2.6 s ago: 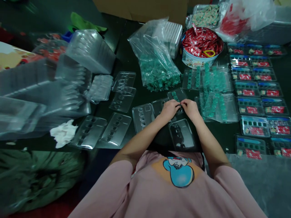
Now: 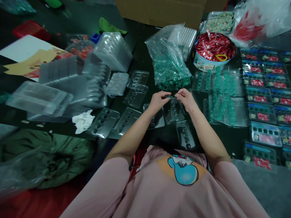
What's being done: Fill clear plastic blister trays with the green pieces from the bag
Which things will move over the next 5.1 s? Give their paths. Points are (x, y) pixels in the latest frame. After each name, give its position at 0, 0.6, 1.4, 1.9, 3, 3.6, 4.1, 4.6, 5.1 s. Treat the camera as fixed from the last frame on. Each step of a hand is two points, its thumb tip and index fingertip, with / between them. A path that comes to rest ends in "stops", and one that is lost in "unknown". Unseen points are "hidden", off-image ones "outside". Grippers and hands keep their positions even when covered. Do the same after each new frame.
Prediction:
small green plastic piece: hidden hidden hidden (172, 91) (172, 92) (170, 96) (170, 97) (170, 99) (171, 100)
left hand: (170, 99)/(172, 95) (173, 102)/(175, 100) (168, 94)/(170, 90) (172, 93)/(171, 89) (170, 96)/(172, 93) (169, 97)/(167, 94) (168, 97)/(166, 95) (170, 102)/(167, 97) (168, 105)/(168, 98)
right hand: (174, 94)/(179, 94) (181, 93)/(181, 93) (176, 89)/(175, 87) (173, 92)/(172, 90) (174, 95)/(172, 91) (171, 96)/(177, 95) (176, 95)/(178, 97) (173, 101)/(169, 100) (177, 96)/(178, 96)

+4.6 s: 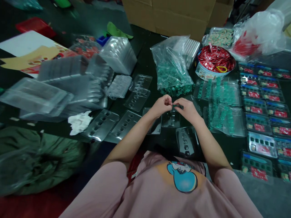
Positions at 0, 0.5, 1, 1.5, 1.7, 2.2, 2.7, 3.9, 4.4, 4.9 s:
left hand: (172, 108)/(170, 103) (171, 111)/(171, 104) (173, 106)/(174, 105) (174, 102)/(171, 103) (173, 101)/(171, 103) (174, 100)/(172, 101) (172, 108)/(173, 109) stops
right hand: (176, 108)/(172, 106) (180, 102)/(181, 103) (175, 106)/(174, 107) (174, 103)/(175, 104) (174, 103)/(175, 103) (176, 100)/(176, 100) (178, 108)/(174, 109) (177, 111)/(174, 109) stops

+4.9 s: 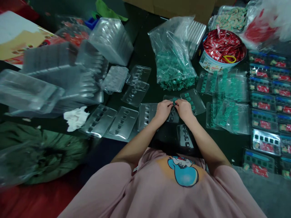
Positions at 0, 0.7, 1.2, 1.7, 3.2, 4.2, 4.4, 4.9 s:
small green plastic piece: hidden hidden hidden hidden (173, 102) (173, 106) (173, 110) (174, 111)
left hand: (172, 105)/(175, 105) (174, 106)/(174, 104) (170, 97)/(172, 94) (171, 92)/(173, 89) (171, 103)/(170, 98) (172, 106)/(170, 104) (172, 109)/(170, 108) (174, 112)/(171, 111)
right hand: (176, 106)/(175, 105) (182, 97)/(181, 95) (181, 88)/(179, 89) (181, 90)/(178, 88) (180, 97)/(180, 99) (176, 103)/(175, 107) (182, 100)/(180, 103) (175, 109)/(176, 109)

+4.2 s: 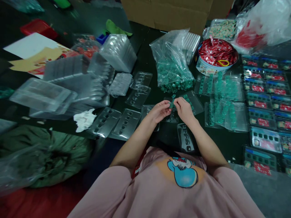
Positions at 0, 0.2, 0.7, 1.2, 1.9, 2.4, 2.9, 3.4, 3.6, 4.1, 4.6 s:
small green plastic piece: (172, 105) (172, 108) (173, 110) (173, 120) (174, 117) (173, 119) (175, 115) hidden hidden hidden hidden
left hand: (171, 105)/(169, 104) (171, 108)/(169, 107) (173, 110)/(171, 110) (172, 118)/(170, 119) (175, 116)/(172, 115) (174, 117)/(172, 117) (174, 112)/(174, 112) (174, 109)/(175, 105) (175, 110)/(177, 107) (173, 111)/(176, 108) (179, 113)/(180, 112)
right hand: (175, 102)/(174, 106) (180, 100)/(178, 103) (174, 108)/(175, 108) (174, 122)/(176, 122) (175, 117)/(177, 118) (175, 118)/(177, 119) (177, 114)/(180, 115) (181, 110)/(184, 110) (183, 109)/(186, 110) (182, 108)/(182, 108) (179, 111)/(182, 111)

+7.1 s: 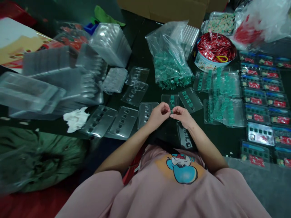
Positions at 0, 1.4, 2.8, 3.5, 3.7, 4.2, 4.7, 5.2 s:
small green plastic piece: (171, 113) (194, 107) hidden hidden hidden hidden hidden hidden
small green plastic piece: hidden hidden hidden (175, 89) (179, 95) (178, 101) (177, 107) (175, 106)
left hand: (171, 114)/(169, 111) (190, 108)/(194, 107) (176, 92)/(178, 91) (173, 91)/(174, 90) (176, 97)/(177, 95) (177, 104)/(176, 102) (177, 107)/(174, 104) (175, 104)/(171, 101)
right hand: (170, 116)/(173, 113) (198, 107)/(195, 105) (193, 108)/(191, 108) (191, 100)/(188, 98) (182, 97)/(181, 94) (178, 101)/(178, 99) (177, 105)/(177, 102) (179, 104)/(182, 102)

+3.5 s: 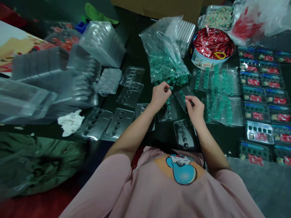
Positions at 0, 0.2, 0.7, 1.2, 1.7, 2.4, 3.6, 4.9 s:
small green plastic piece: (171, 88) (175, 95) (174, 101) (173, 107) (171, 106) (172, 111) hidden hidden
left hand: (169, 90)/(170, 90) (172, 97)/(173, 95) (173, 105)/(172, 103) (173, 108)/(170, 105) (171, 105)/(166, 102) (171, 111)/(173, 108) (171, 113)/(173, 113) (172, 107)/(169, 104)
right hand: (188, 100)/(184, 98) (178, 97)/(177, 94) (174, 101)/(174, 100) (173, 106)/(173, 103) (174, 105)/(178, 103) (174, 109)/(179, 108) (176, 95)/(173, 94) (172, 108)/(176, 106)

